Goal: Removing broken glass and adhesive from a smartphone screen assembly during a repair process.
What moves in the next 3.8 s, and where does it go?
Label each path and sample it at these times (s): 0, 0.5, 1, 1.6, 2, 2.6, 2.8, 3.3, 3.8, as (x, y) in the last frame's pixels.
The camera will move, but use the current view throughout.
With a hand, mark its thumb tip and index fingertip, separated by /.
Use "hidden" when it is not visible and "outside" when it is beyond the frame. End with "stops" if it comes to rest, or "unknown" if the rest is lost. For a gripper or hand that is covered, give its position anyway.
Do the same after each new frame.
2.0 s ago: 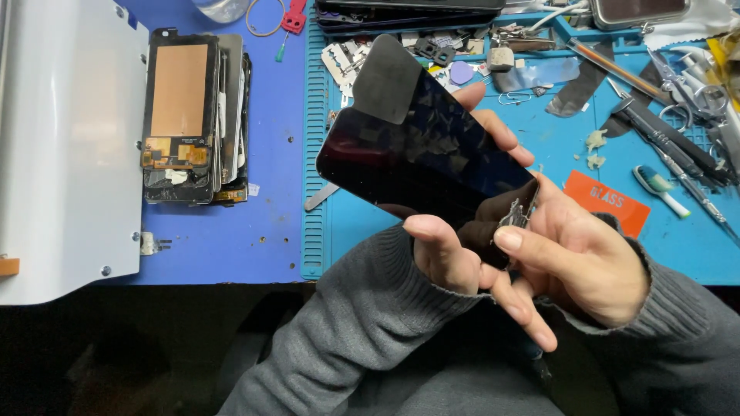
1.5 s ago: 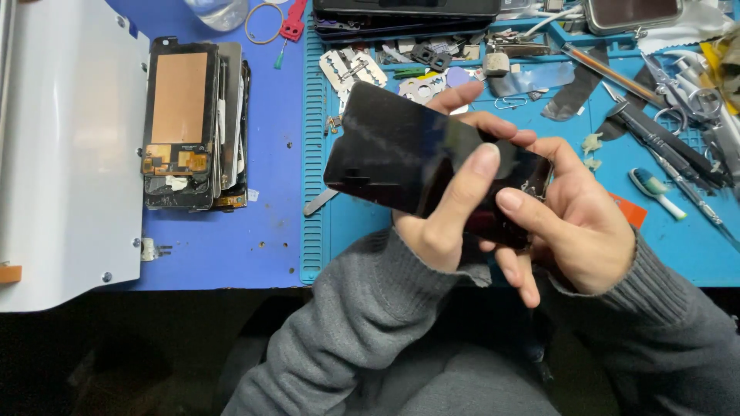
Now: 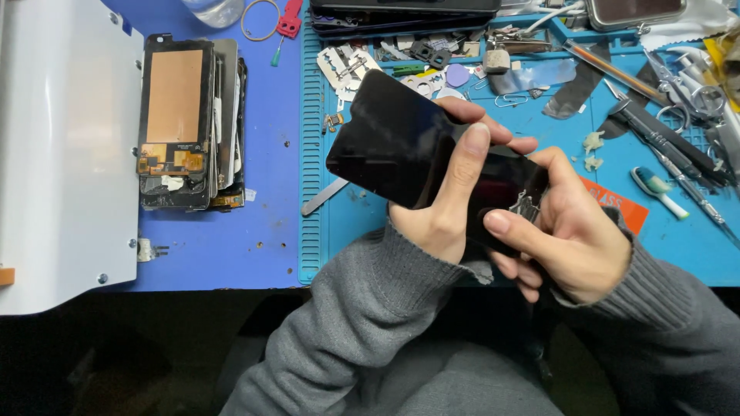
left hand: (477, 134)/(475, 116) (473, 131)/(479, 119) (465, 127)/(482, 117) (450, 129)/(476, 120) (455, 136)/(480, 121) (439, 125)/(477, 119) (463, 141)/(482, 126) (440, 129)/(478, 121) (441, 132)/(478, 116)
right hand: (494, 216)/(505, 166) (516, 217)/(498, 166) (510, 234)/(506, 177) (504, 233)/(502, 172) (506, 206)/(494, 163) (511, 226)/(485, 176) (487, 221)/(487, 143) (510, 231)/(485, 179) (498, 220)/(486, 166)

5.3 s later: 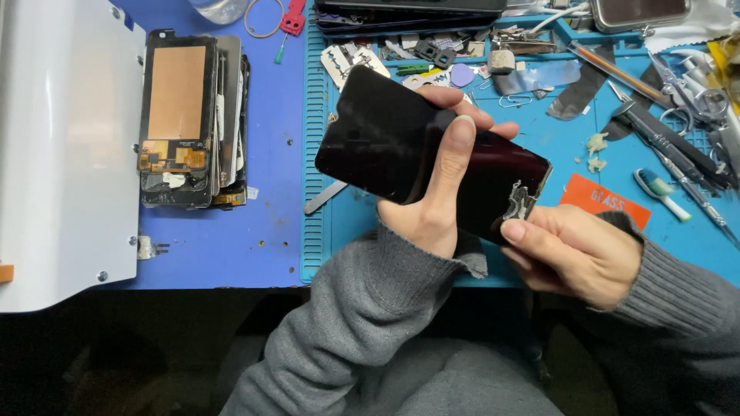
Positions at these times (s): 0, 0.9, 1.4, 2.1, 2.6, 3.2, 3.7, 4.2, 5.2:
left hand: (462, 121)/(458, 101) (465, 123)/(461, 100) (466, 119)/(463, 97) (484, 129)/(465, 97) (481, 127)/(470, 102) (474, 121)/(472, 104) (479, 126)/(470, 101) (468, 119)/(474, 108) (501, 148)/(473, 117)
right hand: (504, 225)/(542, 272) (514, 218)/(513, 277) (507, 224)/(556, 269) (509, 233)/(524, 290) (499, 241)/(559, 285) (497, 246)/(533, 292) (520, 224)/(508, 287) (513, 249)/(543, 288) (501, 236)/(502, 250)

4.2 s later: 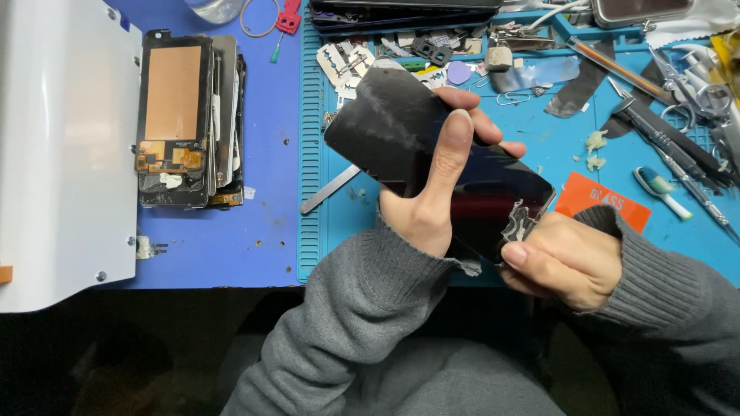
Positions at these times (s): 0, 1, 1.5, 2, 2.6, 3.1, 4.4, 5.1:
black smartphone screen assembly: (437, 162) (423, 162) (435, 163) (427, 168) (423, 164) (418, 163) (419, 168) (411, 163)
left hand: (461, 119)/(469, 107) (495, 149)/(467, 117) (513, 151)/(483, 117) (505, 149)/(462, 113) (497, 142)/(459, 112) (495, 141)/(455, 107) (476, 136)/(450, 108) (469, 132)/(443, 105)
right hand: (511, 249)/(542, 288) (499, 236)/(501, 249) (504, 227)/(528, 248) (518, 224)/(544, 252) (526, 232)/(549, 261) (535, 211)/(529, 207) (519, 215)/(525, 210) (541, 228)/(543, 232)

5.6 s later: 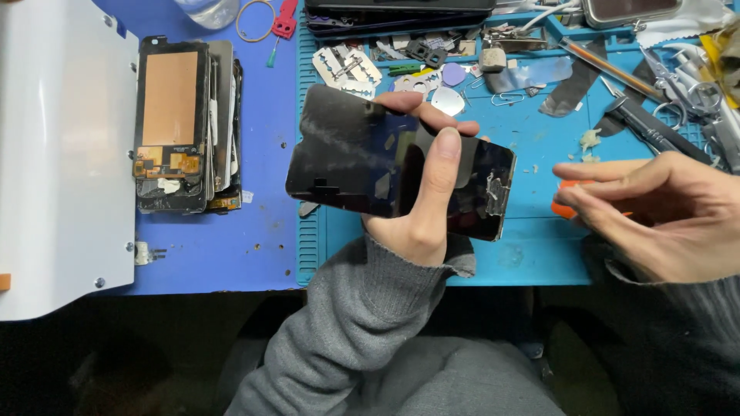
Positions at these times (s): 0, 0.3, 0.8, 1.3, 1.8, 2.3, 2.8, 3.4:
black smartphone screen assembly: (400, 165) (376, 191) (360, 198) (322, 211) (333, 206) (338, 199) (343, 201) (378, 190)
left hand: (451, 137)/(427, 104) (418, 167)/(397, 130) (394, 177)/(379, 146) (340, 187)/(317, 154) (349, 181)/(329, 149) (357, 177)/(341, 143) (367, 179)/(346, 143) (445, 161)/(388, 114)
right hand: (580, 216)/(560, 200) (581, 191)/(637, 122) (571, 202)/(552, 176) (590, 165)/(554, 117) (453, 167)/(462, 171) (574, 156)/(574, 157) (643, 149)/(587, 144) (514, 230)/(510, 208)

